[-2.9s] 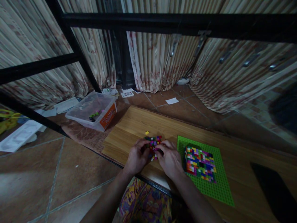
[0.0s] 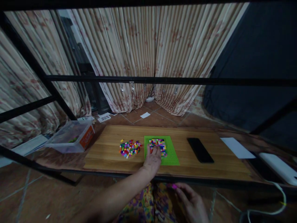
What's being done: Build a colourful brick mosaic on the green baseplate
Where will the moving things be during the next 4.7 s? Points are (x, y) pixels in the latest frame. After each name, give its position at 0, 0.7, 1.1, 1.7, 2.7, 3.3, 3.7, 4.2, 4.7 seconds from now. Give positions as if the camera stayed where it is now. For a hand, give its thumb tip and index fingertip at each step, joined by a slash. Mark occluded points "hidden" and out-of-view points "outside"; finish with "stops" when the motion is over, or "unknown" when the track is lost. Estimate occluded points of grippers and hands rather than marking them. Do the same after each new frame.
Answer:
magenta brick: (174, 186) (165, 149) (161, 149) hidden hidden hidden hidden hidden hidden
left hand: (156, 156)/(162, 151) (153, 157)/(160, 148) (155, 158)/(159, 149) (158, 158)/(161, 150) (159, 160)/(161, 150) (127, 160)/(127, 158) (129, 159)/(130, 160) (148, 166)/(148, 169) (154, 166)/(156, 167)
right hand: (175, 187)/(173, 188) (168, 150)/(165, 150) (163, 148)/(161, 149) (165, 148)/(166, 144) (166, 148)/(168, 146) (134, 157)/(131, 157) (138, 158)/(134, 156) (150, 164)/(148, 166) (169, 159)/(166, 158)

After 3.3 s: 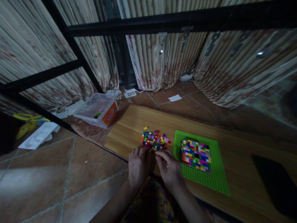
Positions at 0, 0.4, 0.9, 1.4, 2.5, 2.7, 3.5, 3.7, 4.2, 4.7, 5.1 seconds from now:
yellow brick: hidden hidden hidden (209, 182) (207, 159) stops
small pale brick: hidden hidden hidden (186, 182) (169, 158) (169, 159) (184, 159) (192, 157) (193, 156) (190, 155) hidden
left hand: (149, 154)/(148, 151) (151, 155)/(152, 155) (178, 178)/(176, 180) (187, 183)/(188, 182) (168, 161)/(168, 159) (169, 161)/(169, 159) (182, 160)/(185, 160) (190, 157)/(193, 158) (191, 156)/(195, 155) (189, 157)/(192, 156) (190, 157)/(195, 159)
right hand: (158, 157)/(154, 154) (164, 161)/(159, 156) (182, 179)/(178, 180) (217, 184)/(207, 176) (209, 162)/(208, 160) (208, 162)/(209, 158) (209, 161)/(209, 153) (216, 161)/(214, 155) stops

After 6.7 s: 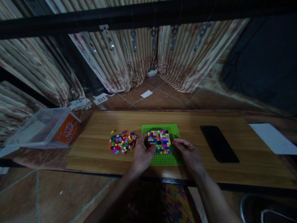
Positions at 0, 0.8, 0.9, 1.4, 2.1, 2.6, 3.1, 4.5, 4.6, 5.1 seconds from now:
light blue brick: hidden hidden hidden (116, 154) (134, 159) (163, 160) (172, 146) (170, 145) hidden hidden
left hand: (153, 145)/(148, 134) (155, 146)/(149, 135) (154, 147)/(147, 136) (113, 159)/(116, 154) (133, 161)/(135, 161) (152, 164)/(153, 162) (147, 157)/(148, 154) (142, 158)/(144, 156) (140, 159)/(143, 157) (123, 157)/(123, 152)
right hand: (173, 143)/(174, 140) (173, 143)/(173, 141) (175, 143)/(175, 140) (137, 159)/(133, 156) (142, 167)/(137, 161) (166, 163)/(163, 159) (174, 148)/(172, 147) (170, 143)/(170, 146) (170, 144)/(170, 146) (178, 150)/(176, 151)

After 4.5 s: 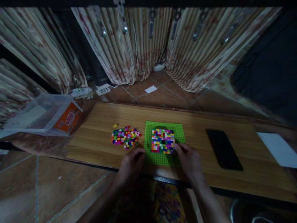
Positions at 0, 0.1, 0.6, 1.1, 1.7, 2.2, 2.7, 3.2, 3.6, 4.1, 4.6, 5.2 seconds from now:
magenta brick: hidden hidden (119, 143) (118, 145) (122, 147) (169, 150) hidden hidden hidden hidden hidden hidden
light pink brick: hidden hidden hidden hidden hidden hidden hidden hidden hidden hidden (125, 148) (138, 158)
left hand: (144, 155)/(146, 153) (142, 156)/(145, 154) (124, 152)/(125, 147) (115, 150)/(119, 145) (122, 149)/(123, 149) (168, 151)/(170, 152) (167, 147)/(169, 148) (166, 146)/(167, 148) (166, 145)/(167, 149) (151, 147)/(155, 149) (124, 153)/(124, 148) (138, 162)/(140, 158)
right hand: (174, 144)/(173, 146) (174, 144)/(173, 146) (183, 152)/(179, 151) (179, 157)/(178, 157) (178, 158)/(176, 155) (184, 155)/(180, 152) (179, 148)/(177, 145) (174, 146)/(174, 144) (173, 146)/(173, 145) (185, 150)/(180, 149) (183, 160)/(181, 157) (158, 168)/(156, 163)

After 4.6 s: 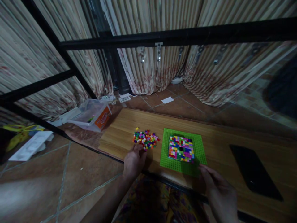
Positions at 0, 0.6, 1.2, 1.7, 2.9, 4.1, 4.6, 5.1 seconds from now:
light pink brick: (144, 148) (157, 158) (171, 156) (182, 154) hidden hidden hidden hidden
magenta brick: hidden hidden (172, 182) (164, 168) (173, 153) (184, 153) (183, 153) hidden
left hand: (144, 153)/(143, 148) (157, 161)/(159, 158) (173, 181)/(172, 174) (164, 170)/(166, 170) (171, 157)/(174, 157) (180, 154)/(183, 151) (175, 151)/(176, 143) (177, 151)/(178, 142)
right hand: (202, 168)/(200, 167) (177, 170)/(174, 166) (178, 175)/(175, 180) (185, 154)/(184, 153) (195, 163)/(191, 159) (195, 162)/(191, 159) (189, 155)/(199, 148) (186, 153)/(197, 146)

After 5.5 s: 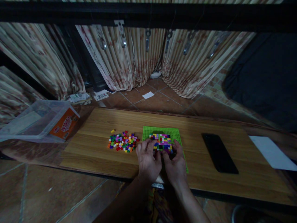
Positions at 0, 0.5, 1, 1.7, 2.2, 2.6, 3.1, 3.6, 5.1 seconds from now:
green brick: hidden hidden hidden hidden (151, 176) (160, 167) (159, 152) hidden hidden
pale yellow brick: hidden hidden hidden hidden hidden (151, 176) (146, 158) hidden hidden
left hand: (157, 152)/(158, 141) (148, 155)/(149, 144) (126, 157)/(126, 151) (133, 158)/(135, 157) (150, 179)/(150, 179) (151, 177)/(151, 176) (144, 160)/(147, 158) (153, 154)/(156, 153) (153, 154)/(157, 155)
right hand: (165, 151)/(174, 140) (165, 151)/(175, 140) (175, 161)/(180, 152) (160, 167)/(160, 159) (152, 180)/(150, 177) (162, 168)/(160, 166) (160, 152)/(159, 152) (161, 152)/(167, 147) (160, 150)/(166, 147)

